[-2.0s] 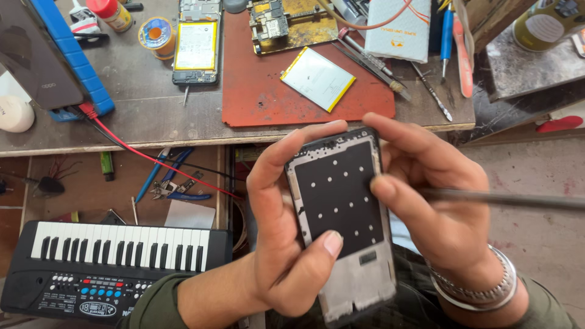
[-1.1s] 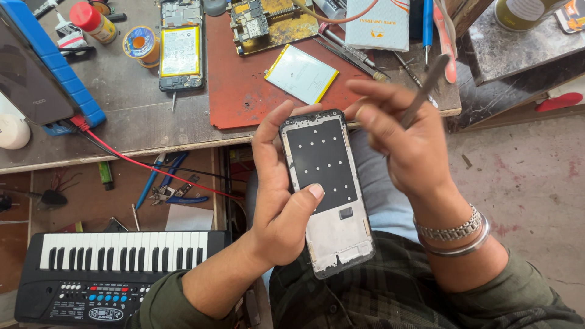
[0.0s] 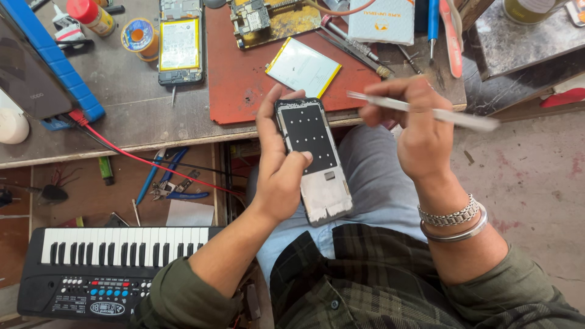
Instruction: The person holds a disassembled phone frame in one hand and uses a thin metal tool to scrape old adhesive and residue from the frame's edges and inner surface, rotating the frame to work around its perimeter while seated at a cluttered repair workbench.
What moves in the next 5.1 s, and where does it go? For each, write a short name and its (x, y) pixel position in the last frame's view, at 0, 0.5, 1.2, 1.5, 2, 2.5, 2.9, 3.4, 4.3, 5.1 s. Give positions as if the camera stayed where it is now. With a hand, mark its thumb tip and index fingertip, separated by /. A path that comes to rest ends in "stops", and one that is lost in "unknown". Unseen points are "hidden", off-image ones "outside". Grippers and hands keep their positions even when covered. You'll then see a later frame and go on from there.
metal tweezers: (422, 110) (392, 133) (376, 135) (389, 137) (384, 138) stops
left hand: (301, 157)/(278, 86) (309, 164)/(290, 96) stops
right hand: (420, 81)/(376, 93) (348, 115)/(355, 112) (341, 114)/(345, 107) (350, 115)/(355, 113) (346, 118)/(353, 113) (342, 117)/(348, 112) (341, 116)/(347, 111) (341, 113)/(347, 106) (345, 117)/(351, 114) (341, 118)/(346, 112)

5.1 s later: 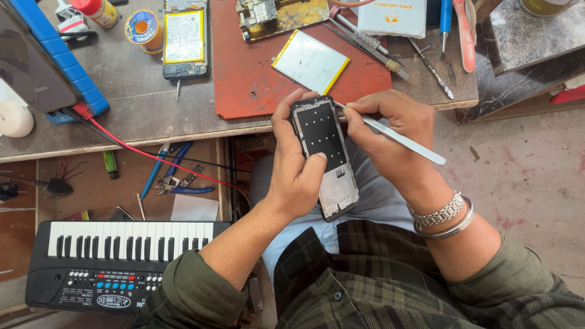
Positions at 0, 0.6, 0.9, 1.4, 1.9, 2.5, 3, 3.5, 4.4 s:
black and silver phone frame: (326, 157) (325, 158) (325, 157) (326, 163) (333, 173) (331, 174) (330, 171) (335, 174) (328, 166)
metal tweezers: (390, 133) (394, 124) (393, 129) (407, 115) (403, 128) (409, 126) (412, 131) (402, 137) (396, 133)
left hand: (317, 155)/(298, 91) (316, 155)/(297, 92) (317, 156)/(297, 92) (309, 162)/(296, 88) (318, 172)/(310, 96) (313, 169)/(314, 93) (312, 167)/(308, 92) (319, 169)/(318, 96) (310, 162)/(304, 89)
right hand: (347, 113)/(353, 107) (349, 107)/(351, 105) (348, 111)/(355, 108) (355, 109)/(366, 87) (360, 97)/(375, 96) (380, 88)/(397, 92) (359, 113)/(386, 101) (366, 96)/(388, 106) (352, 129)/(370, 107)

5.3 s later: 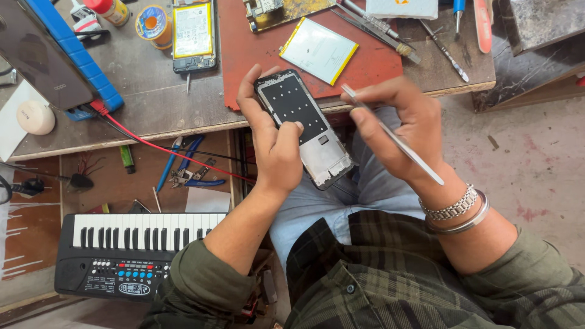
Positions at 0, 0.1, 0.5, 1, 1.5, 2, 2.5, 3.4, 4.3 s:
metal tweezers: (393, 135) (379, 137) (385, 133) (388, 122) (385, 126) (384, 124) (385, 127) (381, 128) (383, 117)
right hand: (359, 109)/(361, 98) (341, 122)/(345, 110) (341, 122)/(350, 116) (340, 116)/(347, 111) (339, 116)/(346, 110) (340, 116)/(346, 108) (338, 118)/(349, 113) (337, 117)/(347, 111) (346, 94)/(356, 82)

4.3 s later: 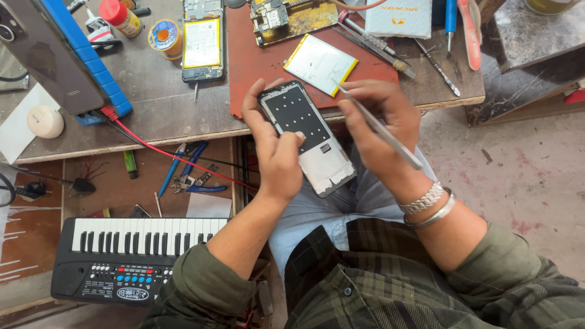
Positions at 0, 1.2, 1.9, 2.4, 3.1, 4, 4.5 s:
black and silver phone frame: (306, 138) (294, 127) (287, 120) stops
metal tweezers: (380, 128) (421, 140) (368, 150) (364, 150) (364, 152) (364, 146) (371, 147)
left hand: (294, 136)/(263, 78) (281, 126)/(239, 72) (276, 123)/(240, 69) stops
right hand: (345, 105)/(355, 95) (368, 116)/(372, 107) (332, 139)/(333, 130) (330, 136)/(334, 130) (329, 135)/(337, 130) (328, 131)/(336, 128) (329, 133)/(340, 132)

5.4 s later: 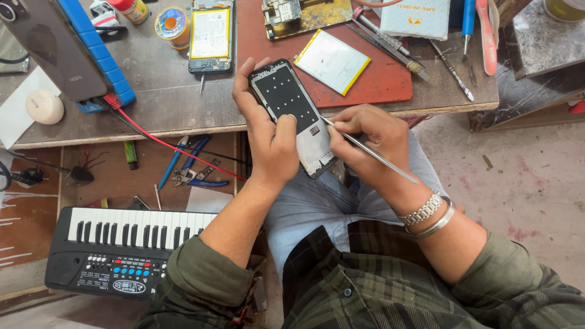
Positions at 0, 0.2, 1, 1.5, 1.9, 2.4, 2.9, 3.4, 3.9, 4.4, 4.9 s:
black and silver phone frame: (293, 118) (295, 118) (294, 118) (313, 134) (291, 115) stops
metal tweezers: (368, 150) (372, 150) (387, 132) (372, 134) (405, 146) (368, 151) (364, 152) stops
left hand: (284, 119)/(251, 64) (284, 120)/(251, 64) (280, 116)/(246, 59) (301, 136)/(271, 70) (279, 113)/(243, 58) (278, 108)/(242, 43) (276, 109)/(242, 49) stops
right hand: (333, 130)/(344, 131) (334, 131)/(345, 131) (344, 119)/(351, 104) (348, 94)/(367, 106) (385, 115)/(366, 103) (333, 135)/(339, 128) (328, 135)/(339, 132) stops

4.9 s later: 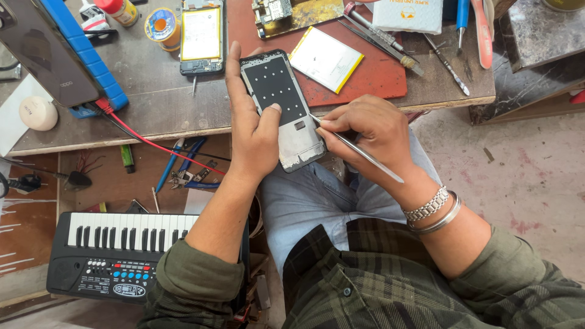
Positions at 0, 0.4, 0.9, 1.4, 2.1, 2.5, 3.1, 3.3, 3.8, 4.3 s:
black and silver phone frame: (284, 110) (284, 111) (284, 110) (285, 113) (285, 113) (284, 113) (285, 113) (287, 113) (310, 131) (306, 130)
metal tweezers: (357, 149) (361, 150) (362, 152) (358, 154) (354, 148) (360, 152) (348, 140) (376, 135) (383, 143) (393, 150)
left hand: (271, 110)/(234, 49) (272, 110)/(235, 50) (272, 110)/(235, 50) (275, 114)/(234, 57) (275, 117)/(232, 55) (276, 115)/(234, 59) (275, 114)/(233, 58) (276, 113)/(232, 53) (296, 132)/(254, 65) (288, 133)/(248, 64)
right hand: (323, 132)/(333, 127) (323, 134)/(334, 130) (325, 135)/(336, 133) (324, 132)/(332, 127) (321, 127)/(334, 126) (323, 129)/(339, 129) (315, 118)/(325, 115) (337, 97)/(334, 89) (336, 111)/(360, 106) (341, 133)/(364, 118)

